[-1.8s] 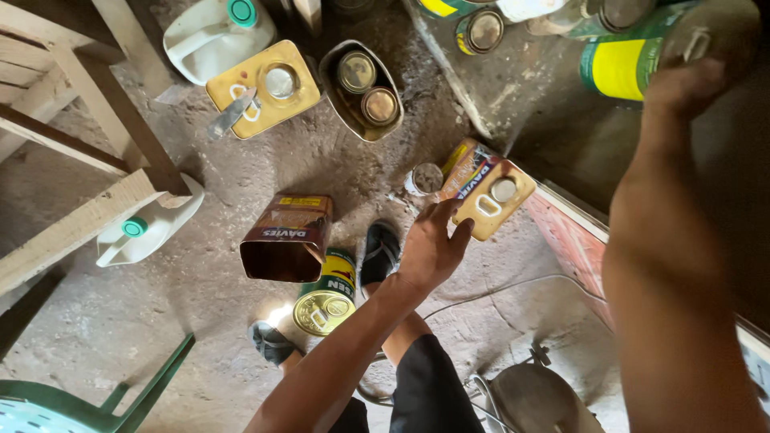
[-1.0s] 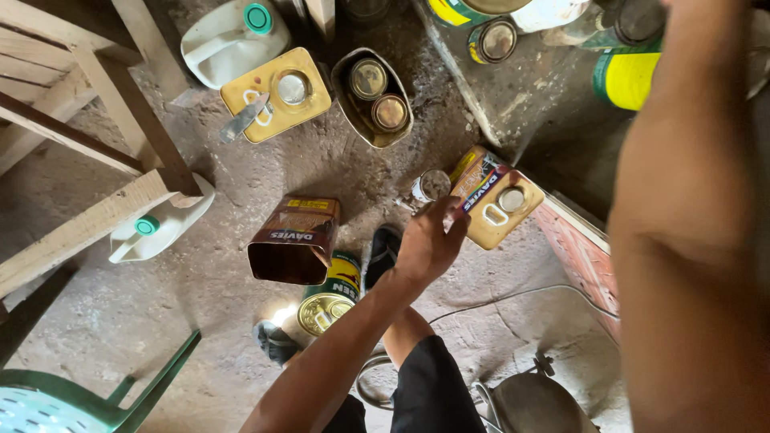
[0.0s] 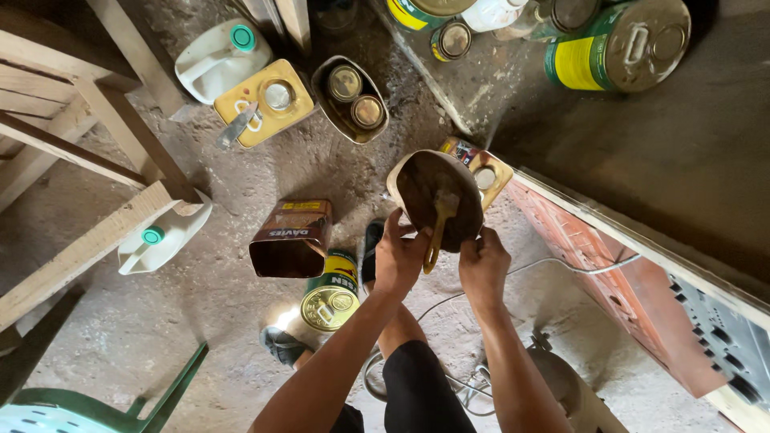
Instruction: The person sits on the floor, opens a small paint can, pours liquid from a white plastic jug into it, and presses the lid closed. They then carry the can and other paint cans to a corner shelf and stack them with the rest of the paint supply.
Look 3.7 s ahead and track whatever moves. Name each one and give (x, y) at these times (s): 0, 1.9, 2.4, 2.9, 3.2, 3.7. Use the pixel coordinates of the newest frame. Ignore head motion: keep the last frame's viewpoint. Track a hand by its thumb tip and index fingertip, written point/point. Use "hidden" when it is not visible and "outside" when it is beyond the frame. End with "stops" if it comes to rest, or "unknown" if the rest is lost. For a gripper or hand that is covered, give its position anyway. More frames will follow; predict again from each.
cut plastic container with yellow brush: (436, 198) hidden hidden hidden outside outside
empty lidless green paint can: hidden outside (561, 85) (522, 93) (531, 93) (531, 93)
right hand: (472, 239)/(471, 235) outside/(681, 8) (550, 118)/(549, 126) outside outside outside

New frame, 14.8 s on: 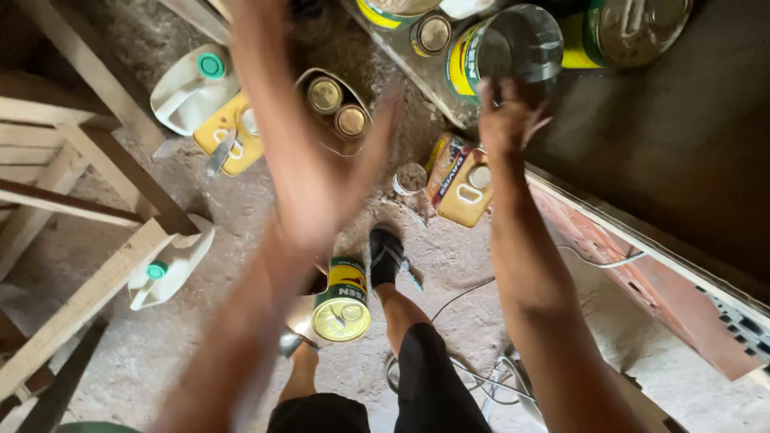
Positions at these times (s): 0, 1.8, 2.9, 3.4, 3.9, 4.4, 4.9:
green Boysen can with dull lid: (623, 32) hidden (590, 55) (590, 55) hidden hidden hidden
rectangular Davies tin with cap: (461, 180) (461, 180) (461, 180) (463, 177) (481, 234) (496, 261) (493, 291)
left hand: (389, 93)/(289, 14) (364, 291)/(358, 278) (382, 287)/(376, 276) (374, 315)/(369, 300) (336, 349)/(329, 336) (343, 354)/(336, 338) (313, 381)/(304, 362)

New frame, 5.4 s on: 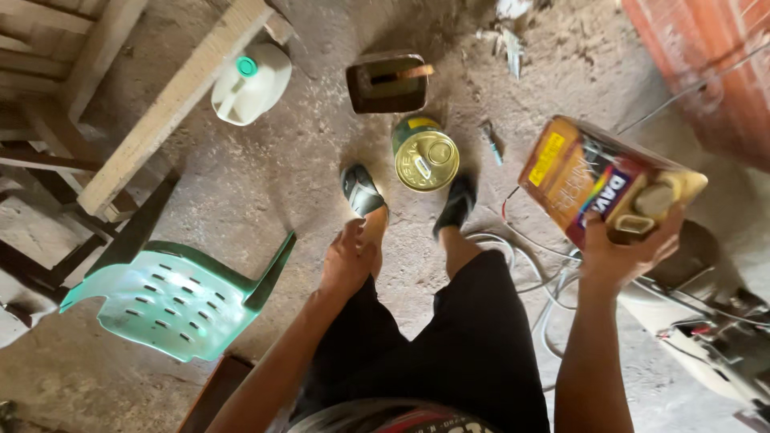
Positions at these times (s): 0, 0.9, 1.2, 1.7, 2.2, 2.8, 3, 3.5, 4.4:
green Boysen can with shiny gold lid: (423, 154) (423, 154) (423, 154) (423, 154) (423, 154) (423, 154) (423, 154) (413, 156) (461, 112)
rectangular Davies tin with cap: (609, 189) (566, 186) (612, 77) (596, 69) (579, 60) (617, 44) stops
open-top brown Davies tin with stick: (389, 84) (389, 84) (389, 84) (389, 84) (382, 73) (380, 31) (379, 18) stops
left hand: (374, 242)/(364, 218) (437, 328)/(434, 306) (405, 217)/(399, 208) (368, 96)/(369, 98) (379, 88)/(386, 81) (380, 45)/(383, 37) (379, 35)/(380, 32) (412, 202)/(424, 168) (467, 171)/(473, 142)
right hand: (595, 219)/(674, 206) (552, 215)/(616, 198) (597, 102)/(658, 70) unknown

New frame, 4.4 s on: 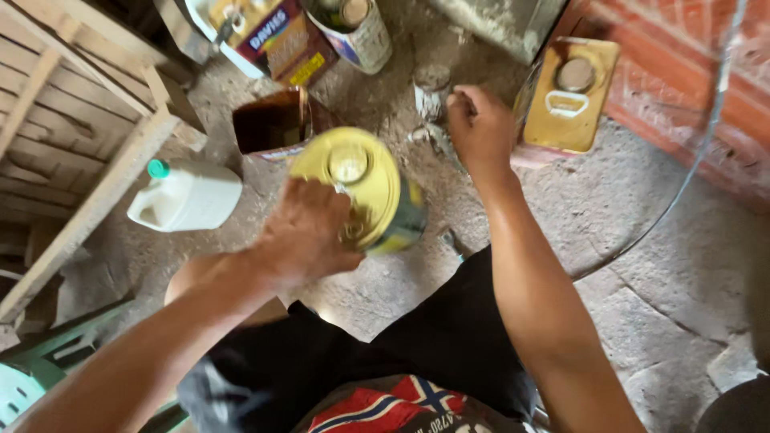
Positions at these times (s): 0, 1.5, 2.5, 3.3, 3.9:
green Boysen can with dull lid: hidden outside outside outside (597, 44)
green Boysen can with shiny gold lid: (357, 192) outside outside outside outside
left hand: (355, 260)/(355, 219) outside outside outside outside
right hand: (453, 96)/(458, 88) outside (488, 7)/outside (520, 61)/outside (566, 90)/(631, 63)

